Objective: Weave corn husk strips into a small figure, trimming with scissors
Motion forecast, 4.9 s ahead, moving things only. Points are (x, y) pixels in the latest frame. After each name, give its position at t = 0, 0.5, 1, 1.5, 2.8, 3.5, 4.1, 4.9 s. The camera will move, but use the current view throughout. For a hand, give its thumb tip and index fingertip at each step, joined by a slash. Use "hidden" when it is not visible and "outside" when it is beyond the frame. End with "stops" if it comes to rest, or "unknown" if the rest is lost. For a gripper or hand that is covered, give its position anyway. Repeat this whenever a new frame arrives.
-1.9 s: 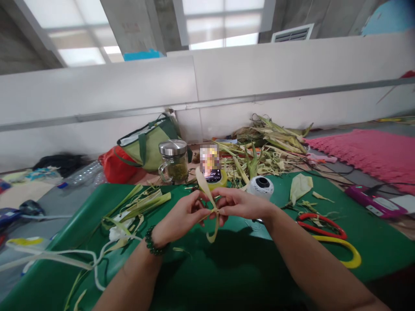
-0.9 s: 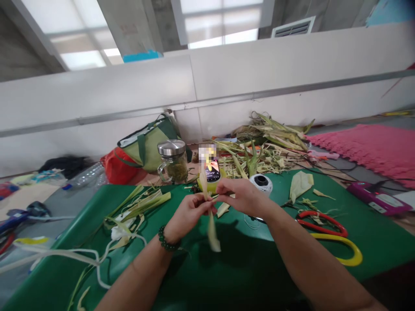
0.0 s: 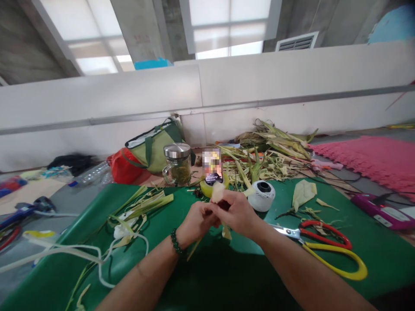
woven corn husk strips: (215, 202) (204, 201) (206, 198) (203, 199) (204, 202) (208, 199) (206, 202) (206, 204)
left hand: (225, 214)/(221, 226) (210, 190)/(214, 207) (214, 205)/(215, 195) (211, 197)/(212, 195) (212, 198)/(209, 204) (214, 197)/(214, 209) (213, 195)/(210, 212) (215, 202)/(208, 215)
right hand: (209, 206)/(214, 212) (209, 206)/(208, 208) (213, 204)/(208, 206) (201, 217)/(196, 218) (213, 213)/(203, 214) (212, 204)/(212, 208) (224, 195)/(222, 194) (219, 221)/(207, 219)

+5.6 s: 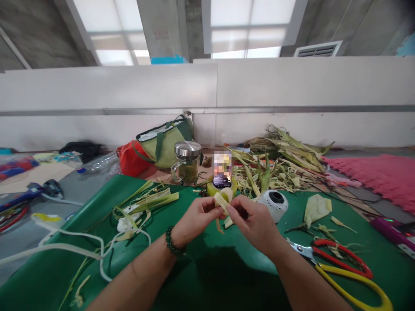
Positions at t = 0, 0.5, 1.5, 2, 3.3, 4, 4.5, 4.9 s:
woven corn husk strips: (220, 203) (218, 199) (222, 207) (220, 207) (226, 214) (223, 210) (221, 204) (223, 203)
left hand: (233, 211)/(230, 213) (225, 201)/(229, 203) (225, 211)/(224, 201) (220, 218)/(223, 187) (236, 222)/(232, 185) (229, 205)/(225, 224) (226, 200)/(223, 199) (230, 204)/(228, 209)
right hand: (226, 207)/(228, 214) (229, 209)/(226, 211) (228, 209)/(229, 217) (225, 210)/(219, 210) (228, 211)/(220, 188) (243, 192)/(240, 189) (232, 197)/(234, 194) (228, 198)/(229, 205)

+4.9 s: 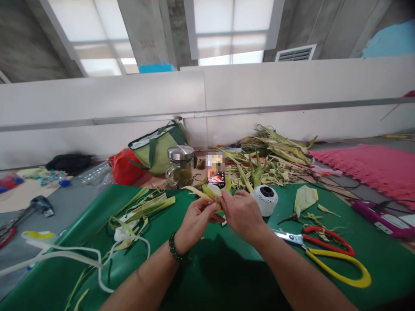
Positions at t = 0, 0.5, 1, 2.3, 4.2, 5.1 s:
woven corn husk strips: (217, 201) (217, 203) (213, 207) (210, 203) (213, 221) (219, 204)
left hand: (223, 202)/(223, 206) (209, 195)/(210, 205) (220, 200)/(222, 195) (219, 199)/(213, 210) unknown
right hand: (221, 197)/(224, 203) (230, 193)/(231, 200) (225, 200)/(224, 203) (222, 204)/(224, 210) (215, 211)/(211, 215) (224, 195)/(225, 203)

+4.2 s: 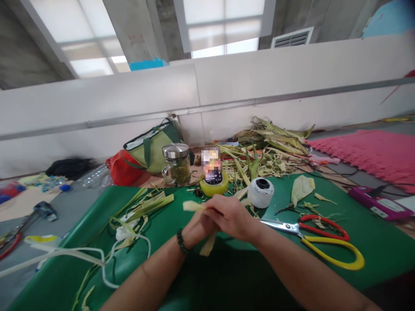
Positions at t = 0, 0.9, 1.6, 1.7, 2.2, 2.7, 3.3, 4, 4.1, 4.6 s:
woven corn husk strips: (208, 216) (214, 199) (207, 193) (207, 193) (208, 191) (207, 193) (218, 199) (213, 199) stops
right hand: (209, 206)/(206, 211) (219, 191)/(221, 198) (208, 206)/(213, 215) (207, 208)/(211, 218) (207, 206)/(212, 217) (205, 210)/(211, 211) (222, 188)/(226, 201) (219, 194)/(224, 207) (220, 203)/(226, 213) (224, 200)/(229, 208)

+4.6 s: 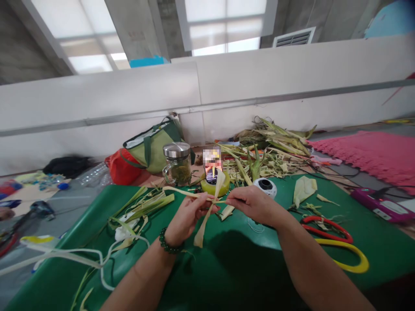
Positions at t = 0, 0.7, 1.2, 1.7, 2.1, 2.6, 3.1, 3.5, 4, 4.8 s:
woven corn husk strips: (214, 201) (203, 215) (208, 199) (206, 196) (211, 202) (217, 199) (209, 203) (214, 204) (211, 203) (206, 200)
left hand: (214, 193)/(217, 199) (221, 206)/(225, 211) (215, 196)/(219, 191) (213, 193)/(213, 188) (219, 202)/(221, 197) (220, 204)/(219, 201) (215, 201)/(211, 198) (221, 210)/(223, 209) (218, 199)/(217, 208) (209, 193)/(208, 193)
right hand: (227, 200)/(231, 209) (203, 220)/(199, 206) (214, 202)/(211, 204) (216, 202)/(212, 205) (208, 210)/(207, 216) (218, 193)/(225, 203) (218, 215)/(210, 216) (216, 201)/(217, 204) (216, 203)/(215, 203) (212, 202)/(214, 212)

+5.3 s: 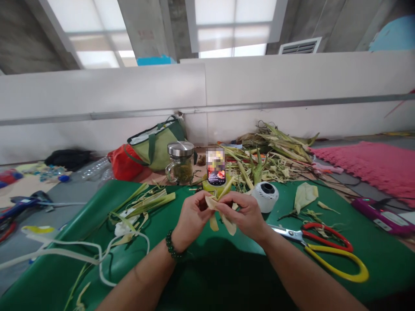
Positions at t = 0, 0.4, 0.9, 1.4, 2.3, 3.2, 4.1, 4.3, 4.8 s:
woven corn husk strips: (214, 202) (216, 203) (220, 204) (220, 211) (226, 219) (219, 204) (221, 211) (220, 206) (217, 205)
left hand: (225, 206)/(215, 204) (219, 208)/(215, 204) (217, 211)/(218, 209) (214, 213)/(218, 211) (233, 230)/(228, 232) (214, 192)/(213, 208) (217, 200)/(207, 205) (222, 208)/(221, 207) (222, 210)/(222, 189)
right hand: (217, 204)/(218, 208) (220, 204)/(219, 199) (224, 205)/(224, 208) (220, 212)/(214, 208) (222, 196)/(220, 201) (230, 190)/(227, 188) (220, 220)/(224, 218) (220, 218)/(218, 210) (217, 208)/(221, 214)

